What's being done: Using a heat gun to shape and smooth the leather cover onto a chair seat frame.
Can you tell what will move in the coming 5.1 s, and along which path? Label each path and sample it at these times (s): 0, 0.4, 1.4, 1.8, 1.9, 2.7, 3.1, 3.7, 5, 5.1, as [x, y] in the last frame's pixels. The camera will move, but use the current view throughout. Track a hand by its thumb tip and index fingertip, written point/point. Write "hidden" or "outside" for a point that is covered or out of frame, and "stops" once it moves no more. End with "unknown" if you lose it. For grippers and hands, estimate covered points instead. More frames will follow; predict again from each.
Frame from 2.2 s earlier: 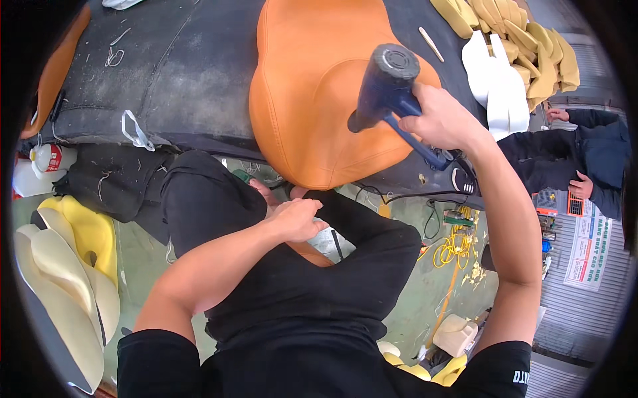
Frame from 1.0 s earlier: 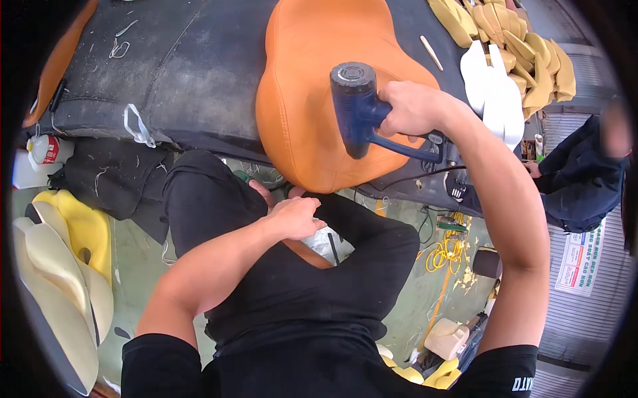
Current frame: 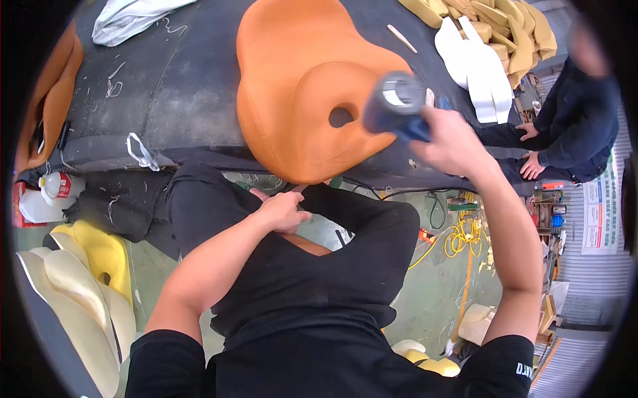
orange leather chair seat: [317, 80] [317, 80] [318, 93] [315, 95] [325, 94] [315, 95] [321, 92] [326, 82] [323, 87] [315, 85]
large blue heat gun: [397, 109] [485, 202] [440, 159] [431, 134] [431, 134] [431, 134] [431, 134] [431, 134] [444, 155] [449, 155]
left hand: [308, 218]/[299, 201] [308, 212]/[297, 202] [288, 167]/[273, 168] [289, 154]/[258, 153] [298, 154]/[262, 151] [293, 154]/[259, 152] [297, 157]/[258, 151] [304, 154]/[266, 150] [293, 159]/[261, 152] [281, 151]/[247, 145]
right hand: [422, 145]/[427, 129] [480, 224]/[482, 214] [417, 147]/[427, 160] [344, 138]/[359, 106] [368, 167]/[377, 141] [373, 124]/[377, 103] [376, 124]/[376, 116] [351, 126]/[354, 117] [435, 154]/[433, 160] [441, 153]/[439, 158]

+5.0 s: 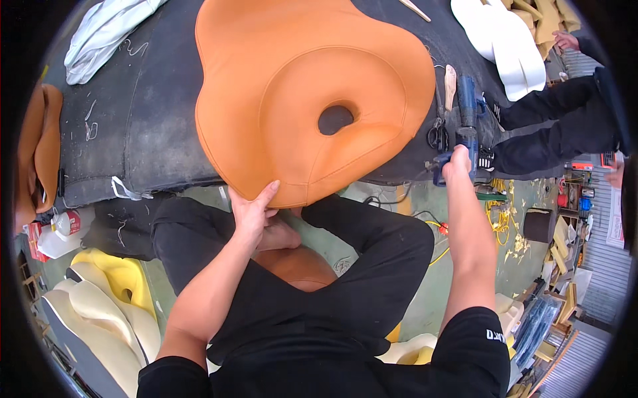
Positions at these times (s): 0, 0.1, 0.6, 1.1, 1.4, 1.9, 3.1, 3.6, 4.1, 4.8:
orange leather chair seat: [309, 80] [298, 80] [295, 73] [292, 67] [293, 67] [290, 66] [296, 61] [297, 63] [309, 62] [276, 75]
large blue heat gun: [466, 151] [472, 154] [494, 191] [467, 196] [453, 176] [466, 204] [484, 203] [474, 204] [491, 209] [458, 201]
left hand: [274, 183]/[243, 173] [257, 177]/[226, 169] [255, 174]/[250, 178] [259, 154]/[248, 164] [259, 151]/[248, 165] [255, 148]/[246, 164] [249, 143]/[245, 158] [280, 171]/[264, 127] [273, 202]/[267, 152] [248, 195]/[260, 148]
right hand: [456, 147]/[453, 153] [463, 149]/[460, 153] [458, 198]/[466, 164] [414, 204]/[416, 188] [408, 196]/[407, 181] [401, 207]/[406, 190] [416, 205]/[420, 191] [409, 209]/[414, 192] [420, 213]/[429, 185] [417, 210]/[403, 177]

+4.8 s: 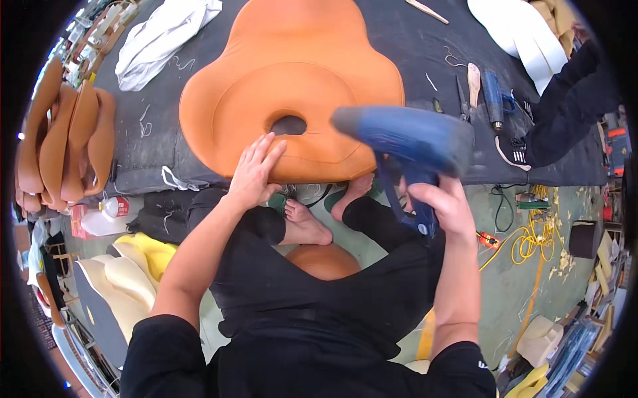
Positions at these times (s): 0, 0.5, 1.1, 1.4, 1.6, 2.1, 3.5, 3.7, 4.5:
large blue heat gun: [409, 141] [343, 105] [344, 92] [380, 124] [385, 123] [357, 105] [332, 92] [343, 105] [470, 151]
right hand: [413, 184]/[402, 157] [344, 143]/[347, 135] [346, 120]/[355, 119] [384, 153]/[391, 150] [390, 154]/[397, 152] [360, 134]/[367, 130] [339, 130]/[345, 119] [354, 138]/[360, 128] [445, 152]/[465, 167]

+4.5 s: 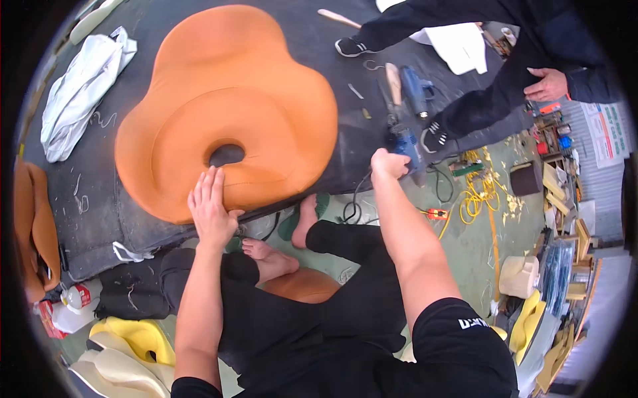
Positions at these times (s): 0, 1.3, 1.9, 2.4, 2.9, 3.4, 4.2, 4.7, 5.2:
large blue heat gun: [405, 144] [390, 141] [390, 141] [390, 141] [397, 139] [416, 138] [283, 121] [276, 120] [268, 121]
right hand: [384, 153]/[405, 161] [250, 208]/[244, 125] [282, 210]/[264, 157] [298, 212]/[285, 167] [391, 134]/[390, 150] [399, 140]/[398, 144] [307, 157]/[307, 144] [297, 147]/[301, 140] [292, 149]/[300, 144]

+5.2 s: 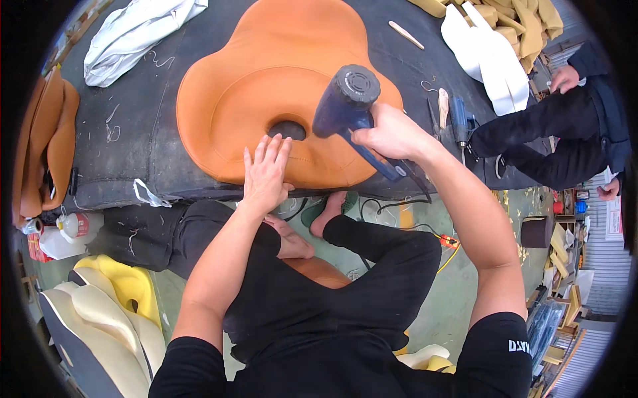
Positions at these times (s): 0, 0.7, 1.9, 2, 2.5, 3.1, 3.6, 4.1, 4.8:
orange leather chair seat: [291, 88] [291, 88] [291, 88] [291, 88] [290, 72] [298, 71] stops
large blue heat gun: [347, 104] [369, 120] [438, 161] stops
left hand: [286, 186]/[289, 139] [287, 185]/[289, 138] [273, 168]/[265, 118] [275, 166]/[271, 113] [274, 167]/[274, 121] [275, 164]/[270, 117] stops
right hand: [360, 136]/[365, 134] [381, 151]/[382, 144] [406, 154]/[434, 167] [414, 154]/[439, 155] [315, 165]/[322, 117] [333, 192]/[333, 154] [333, 211]/[330, 179] [326, 188]/[329, 148] [306, 121]/[302, 109]

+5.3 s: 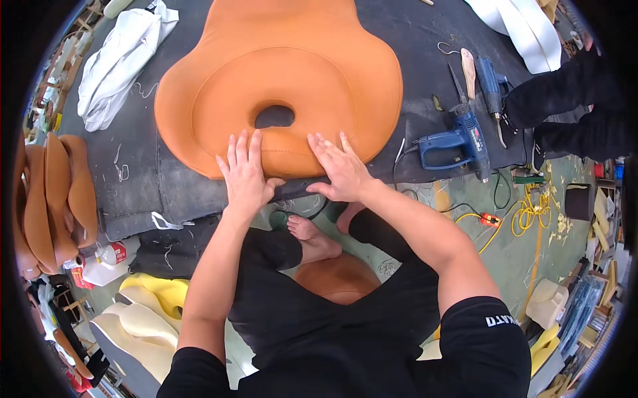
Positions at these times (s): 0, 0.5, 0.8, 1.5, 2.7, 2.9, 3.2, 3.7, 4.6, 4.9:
orange leather chair seat: [279, 68] [280, 73] [286, 67] [278, 68] [270, 70] [270, 71] [276, 67] [272, 69] [281, 135] [280, 135]
left hand: [276, 179]/[256, 130] [277, 185]/[280, 128] [272, 184]/[274, 127] [247, 192]/[221, 144] unknown
right hand: [313, 189]/[312, 138] [314, 184]/[311, 143] [322, 181]/[317, 145] [335, 185]/[328, 152] [326, 185]/[331, 147] [335, 191]/[340, 156] [370, 152]/[400, 139] [358, 134]/[396, 124] [442, 122]/[446, 136] [452, 131]/[456, 138]

